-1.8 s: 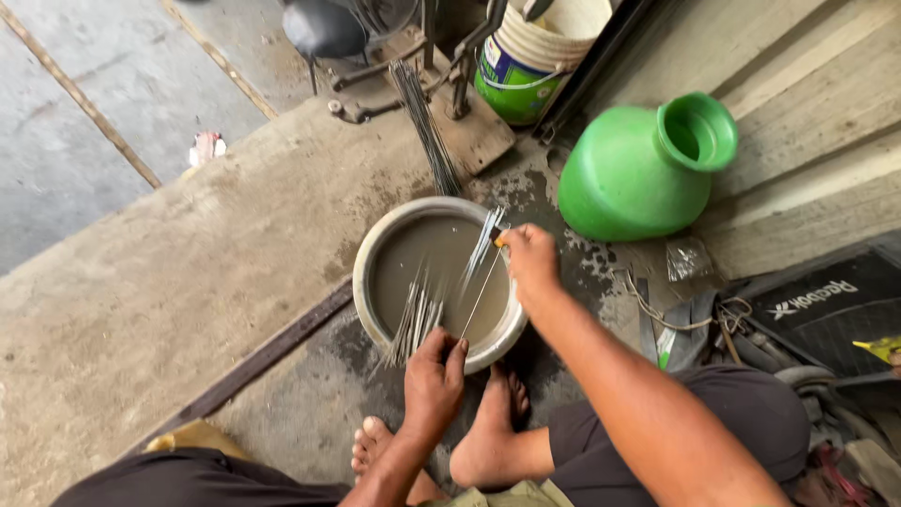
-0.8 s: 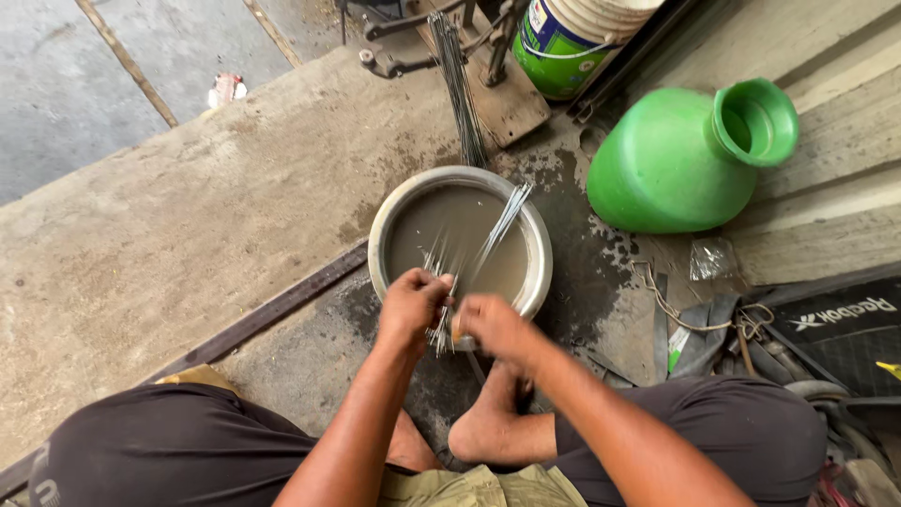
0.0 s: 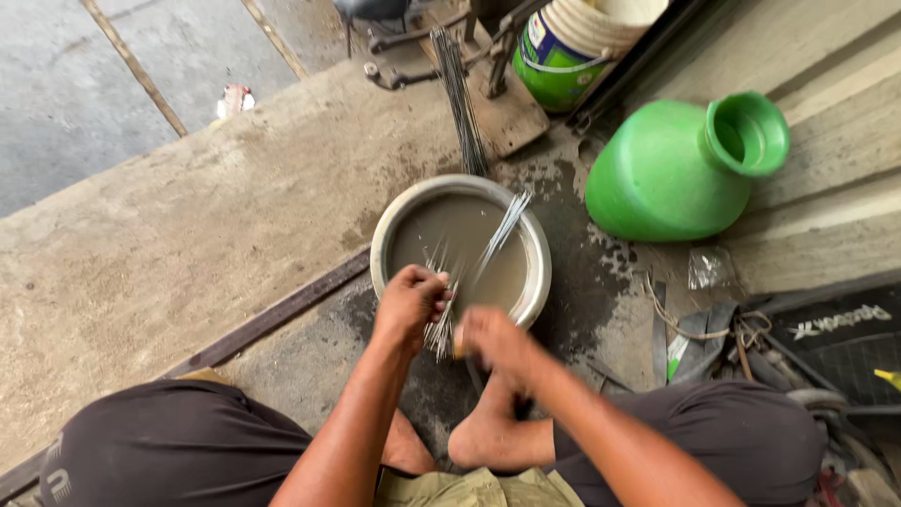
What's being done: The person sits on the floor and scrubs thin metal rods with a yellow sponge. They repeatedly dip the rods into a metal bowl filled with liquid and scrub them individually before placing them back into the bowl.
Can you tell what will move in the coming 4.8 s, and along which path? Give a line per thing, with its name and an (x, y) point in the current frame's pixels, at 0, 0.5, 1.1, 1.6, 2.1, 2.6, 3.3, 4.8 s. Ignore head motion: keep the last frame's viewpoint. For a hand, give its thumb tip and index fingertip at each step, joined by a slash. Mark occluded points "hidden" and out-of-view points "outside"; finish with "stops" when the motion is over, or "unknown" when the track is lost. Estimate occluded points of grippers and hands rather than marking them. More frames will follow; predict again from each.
yellow scrub sponge: (459, 342) (467, 405) (465, 323) (458, 344) (469, 396) (476, 373) (473, 367) (466, 389)
thin metal rod: (449, 321) (429, 314) (470, 333) (440, 312) (421, 309) (438, 302) (437, 282) (430, 296)
left hand: (444, 276)/(434, 284) (414, 258)/(408, 267) (453, 273)/(454, 281) (429, 259)/(421, 271) (395, 251)/(395, 260) (413, 266)/(415, 266) (452, 283)/(440, 295) (422, 260)/(420, 267)
right hand: (460, 335)/(466, 343) (465, 385)/(473, 392) (469, 317)/(472, 326) (460, 341)/(464, 350) (463, 376)/(474, 384) (472, 361)/(477, 372) (473, 352)/(481, 364) (461, 364)/(470, 372)

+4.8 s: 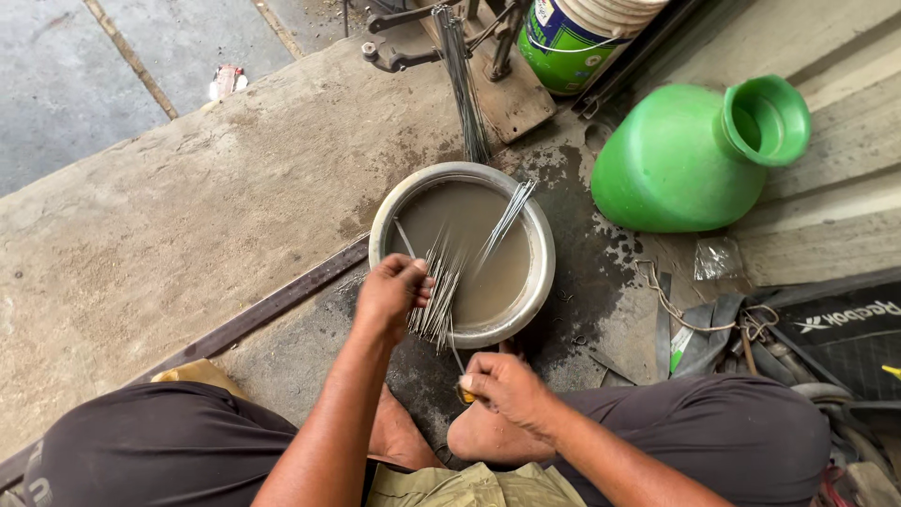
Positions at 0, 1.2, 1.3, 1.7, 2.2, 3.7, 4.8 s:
yellow scrub sponge: (466, 393) (496, 282) (519, 239) (525, 243) (518, 255) hidden hidden
thin metal rod: (429, 299) (495, 306) (501, 313) (503, 305) (495, 307) (441, 280) (441, 233)
left hand: (422, 262)/(420, 269) (479, 384)/(470, 394) (481, 390)/(469, 394) (476, 375)/(465, 369) (472, 368)/(460, 364) (423, 242)/(425, 233) (424, 251)/(429, 241)
right hand: (460, 368)/(470, 376) (505, 271)/(497, 280) (521, 240)/(517, 249) (525, 243)/(519, 249) (522, 252)/(514, 258) (474, 265)/(466, 270) (455, 186)/(446, 198)

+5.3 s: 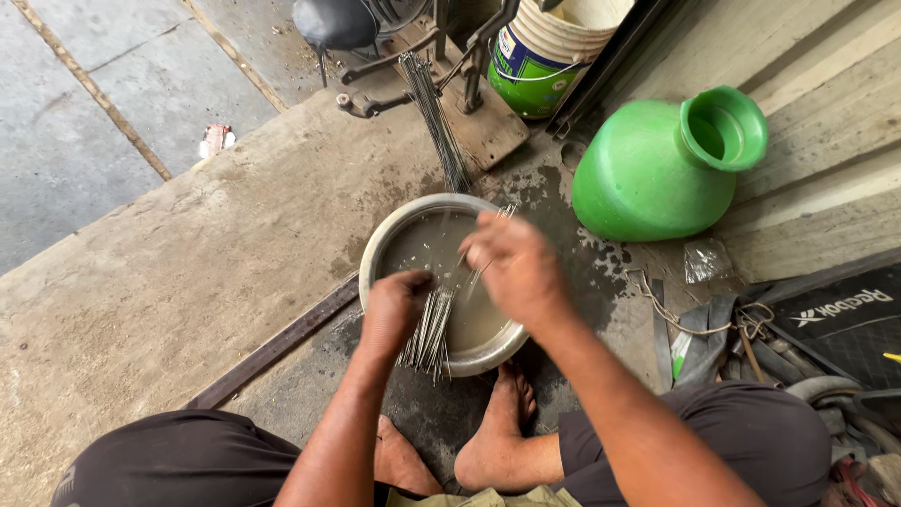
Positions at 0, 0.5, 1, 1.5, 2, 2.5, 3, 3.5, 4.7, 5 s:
thin metal rod: (469, 268) (506, 261) hidden hidden hidden hidden hidden hidden hidden hidden
left hand: (428, 284)/(430, 273) (405, 307)/(397, 305) (400, 313)/(402, 313) (392, 309)/(391, 305) (419, 324)/(416, 327) (420, 316)/(414, 318) (419, 310)/(422, 305) (413, 304)/(414, 308) (387, 312)/(390, 297) (402, 311)/(400, 318)
right hand: (472, 249)/(468, 245) (498, 260)/(498, 266) (481, 326)/(481, 326) (485, 319)/(481, 311) (485, 323)/(481, 323) (485, 321)/(481, 318) (484, 323)/(482, 322) (482, 323)/(479, 321) (480, 308)/(484, 306) (479, 319)/(482, 317)

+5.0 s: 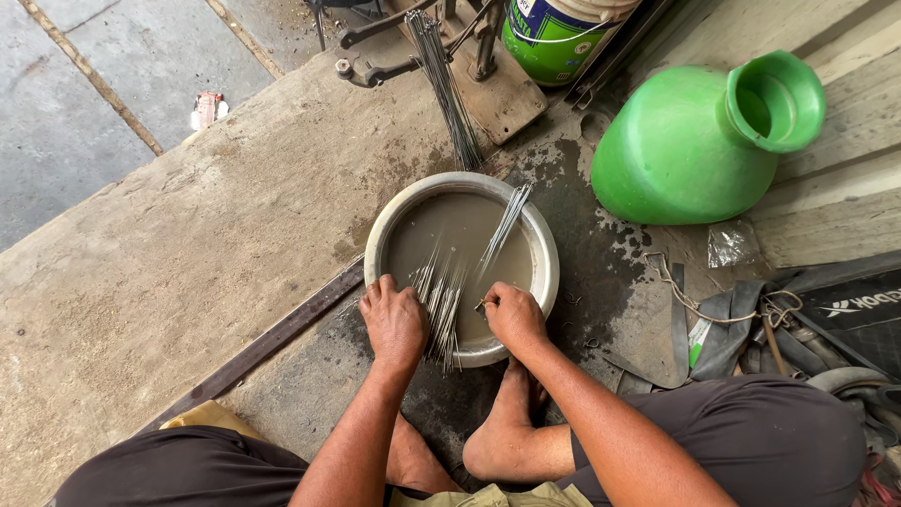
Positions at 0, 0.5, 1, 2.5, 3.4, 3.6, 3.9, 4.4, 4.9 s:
yellow scrub sponge: (483, 307) (482, 308) (483, 308) (486, 280) (482, 291) (530, 224) (509, 260) (522, 240) (477, 304)
thin metal rod: hidden hidden hidden (479, 259) (499, 267) (502, 273) (503, 273) (505, 274) (508, 258)
left hand: (409, 297)/(407, 304) (412, 303)/(407, 306) (418, 299)/(414, 305) (462, 306)/(468, 310) (476, 318)/(470, 323) (476, 324)/(468, 327) (476, 319)/(470, 324) stops
right hand: (489, 306)/(493, 303) (488, 307)/(492, 305) (486, 310)/(492, 309) (492, 275)/(492, 276) (491, 286)/(495, 289) (528, 233)/(535, 244) (519, 259)/(517, 272) (527, 236)/(532, 243) (490, 287)/(492, 295)

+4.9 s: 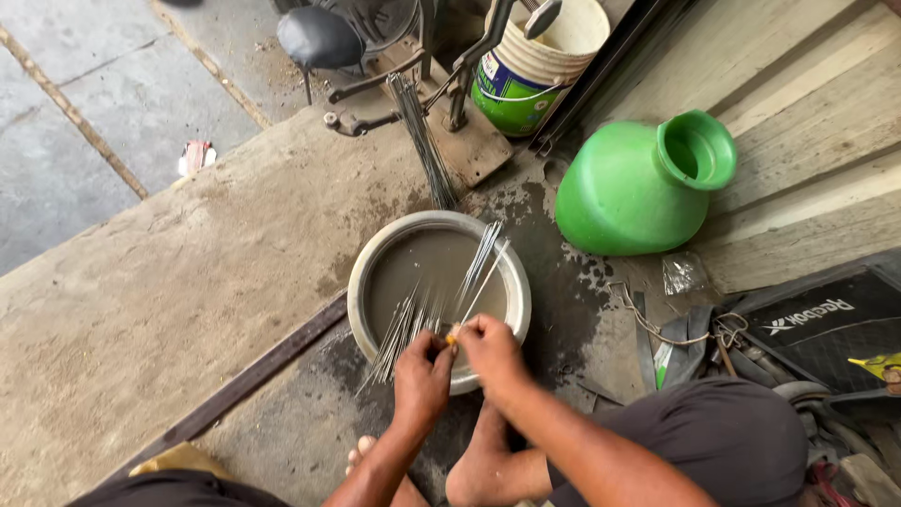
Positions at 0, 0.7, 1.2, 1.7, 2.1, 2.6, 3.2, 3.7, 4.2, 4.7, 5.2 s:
yellow scrub sponge: (452, 338) (459, 329) (502, 270) (503, 267) (459, 375) (441, 363) (464, 431) (448, 364) (457, 406) (464, 412) (469, 417)
thin metal rod: (480, 293) (480, 285) (488, 299) (489, 305) (445, 337) (438, 350) (425, 349) (448, 358) (435, 362) (425, 325) (417, 328)
left hand: (453, 347)/(443, 353) (461, 347)/(457, 358) (461, 350)/(465, 364) (466, 351)/(455, 366) (432, 316)/(436, 311) (433, 313)/(426, 320) (414, 307)/(409, 317) (442, 320)/(426, 330) (422, 308)/(409, 322) (435, 320)/(427, 327) (418, 310)/(418, 318)
right hand: (464, 321)/(466, 329) (472, 314)/(475, 322) (508, 258)/(511, 268) (511, 259)/(511, 270) (462, 360)/(463, 363) (444, 357)/(448, 361) (461, 416)/(466, 418) (449, 357)/(452, 364) (460, 388)/(467, 393) (464, 398)/(472, 403) (468, 412)/(473, 413)

